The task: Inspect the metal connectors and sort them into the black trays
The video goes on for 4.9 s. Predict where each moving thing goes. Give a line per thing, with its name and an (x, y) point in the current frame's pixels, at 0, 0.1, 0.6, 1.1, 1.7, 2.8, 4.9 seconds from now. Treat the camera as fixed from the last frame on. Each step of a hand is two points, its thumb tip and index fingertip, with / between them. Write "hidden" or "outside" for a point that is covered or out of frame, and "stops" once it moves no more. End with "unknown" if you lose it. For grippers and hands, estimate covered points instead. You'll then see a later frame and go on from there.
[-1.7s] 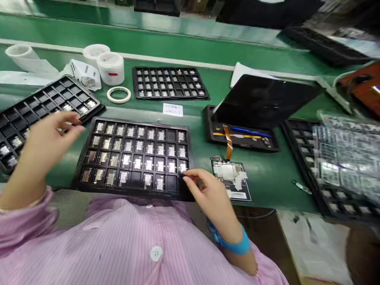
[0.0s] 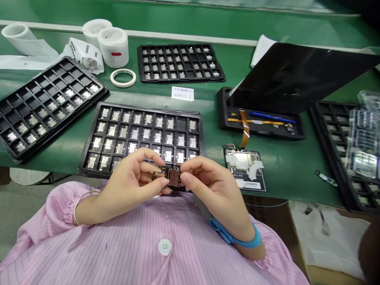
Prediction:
small metal connector board: (160, 176) (161, 176) (162, 178) (161, 182) (161, 181) (160, 180) (12, 102)
left hand: (171, 181)/(160, 166) (172, 182)/(162, 167) (174, 184)/(165, 172) (166, 175)/(164, 170) (160, 177)/(166, 167) (160, 177)/(169, 164) (4, 91)/(7, 98)
right hand: (178, 172)/(179, 174) (178, 174)/(183, 183) (179, 176)/(188, 187) (180, 176)/(188, 186) (180, 175)/(187, 185) (179, 175)/(185, 186) unknown

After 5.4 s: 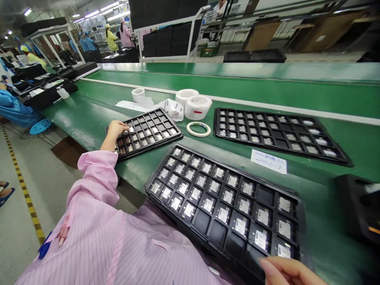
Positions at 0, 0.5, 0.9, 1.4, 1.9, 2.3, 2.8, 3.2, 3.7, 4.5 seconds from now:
small metal connector board: (188, 210) (188, 210) (188, 210) (189, 214) (186, 214) (188, 213) (187, 213) (203, 222) (233, 238) (240, 245)
small metal connector board: (223, 214) (223, 214) (223, 214) (224, 219) (255, 245) (258, 254) (250, 251) (252, 252) (252, 254) (257, 262)
left hand: (129, 124)/(127, 127) (137, 132)/(136, 130) (185, 212)/(188, 209) (181, 210)/(185, 215) (183, 213)/(185, 212) (184, 215)/(187, 208) (186, 221)/(186, 212) (186, 212)/(192, 206) (239, 235)/(235, 219) (243, 246)/(240, 236)

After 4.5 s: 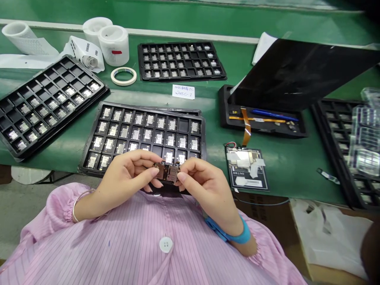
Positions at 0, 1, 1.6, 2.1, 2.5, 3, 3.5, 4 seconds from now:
right hand: (175, 171)/(181, 179) (178, 174)/(185, 184) (178, 173)/(184, 182) (178, 176)/(185, 185) (178, 176)/(186, 186) (177, 176)/(185, 184) stops

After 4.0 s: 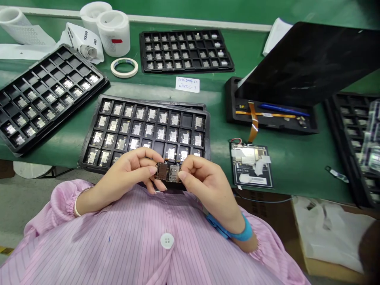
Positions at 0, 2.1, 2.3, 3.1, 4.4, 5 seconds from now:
small metal connector board: (161, 171) (13, 115) (10, 117) hidden hidden hidden
small metal connector board: hidden (149, 146) (149, 146) (149, 146) (149, 148) (165, 177)
small metal connector board: hidden (197, 152) (197, 152) (197, 152) (178, 169) (177, 177)
left hand: (161, 167)/(162, 163) (11, 112)/(8, 116) (10, 114)/(6, 118) (17, 112)/(13, 118) (150, 151)/(148, 150) (172, 175)/(165, 154)

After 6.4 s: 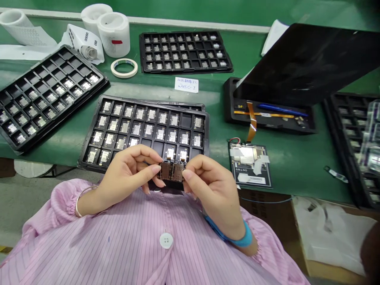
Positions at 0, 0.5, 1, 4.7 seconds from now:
left hand: (165, 166)/(160, 162) (163, 166)/(159, 162) (163, 166)/(159, 162) (58, 89)/(59, 84)
right hand: (183, 169)/(189, 181) (182, 167)/(188, 178) (181, 167)/(187, 177) (191, 164)/(191, 168)

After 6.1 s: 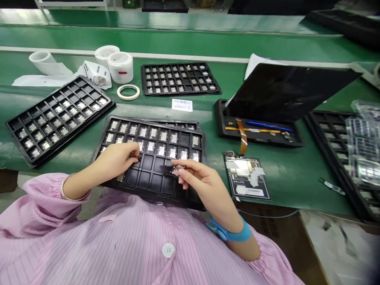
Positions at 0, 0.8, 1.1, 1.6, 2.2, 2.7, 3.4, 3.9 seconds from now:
small metal connector board: (138, 158) (164, 178) stops
small metal connector board: (175, 169) (174, 181) stops
left hand: (135, 158)/(137, 156) (170, 182)/(166, 165) (169, 184)/(165, 167) (163, 180)/(164, 172) (162, 182)/(165, 171) (163, 181)/(164, 172) (164, 179)/(167, 172) (164, 181)/(167, 164)
right hand: (177, 169)/(171, 163) (176, 177)/(181, 160) (176, 179)/(180, 185) (175, 178)/(184, 190) (176, 178)/(183, 189) (176, 179)/(184, 188) stops

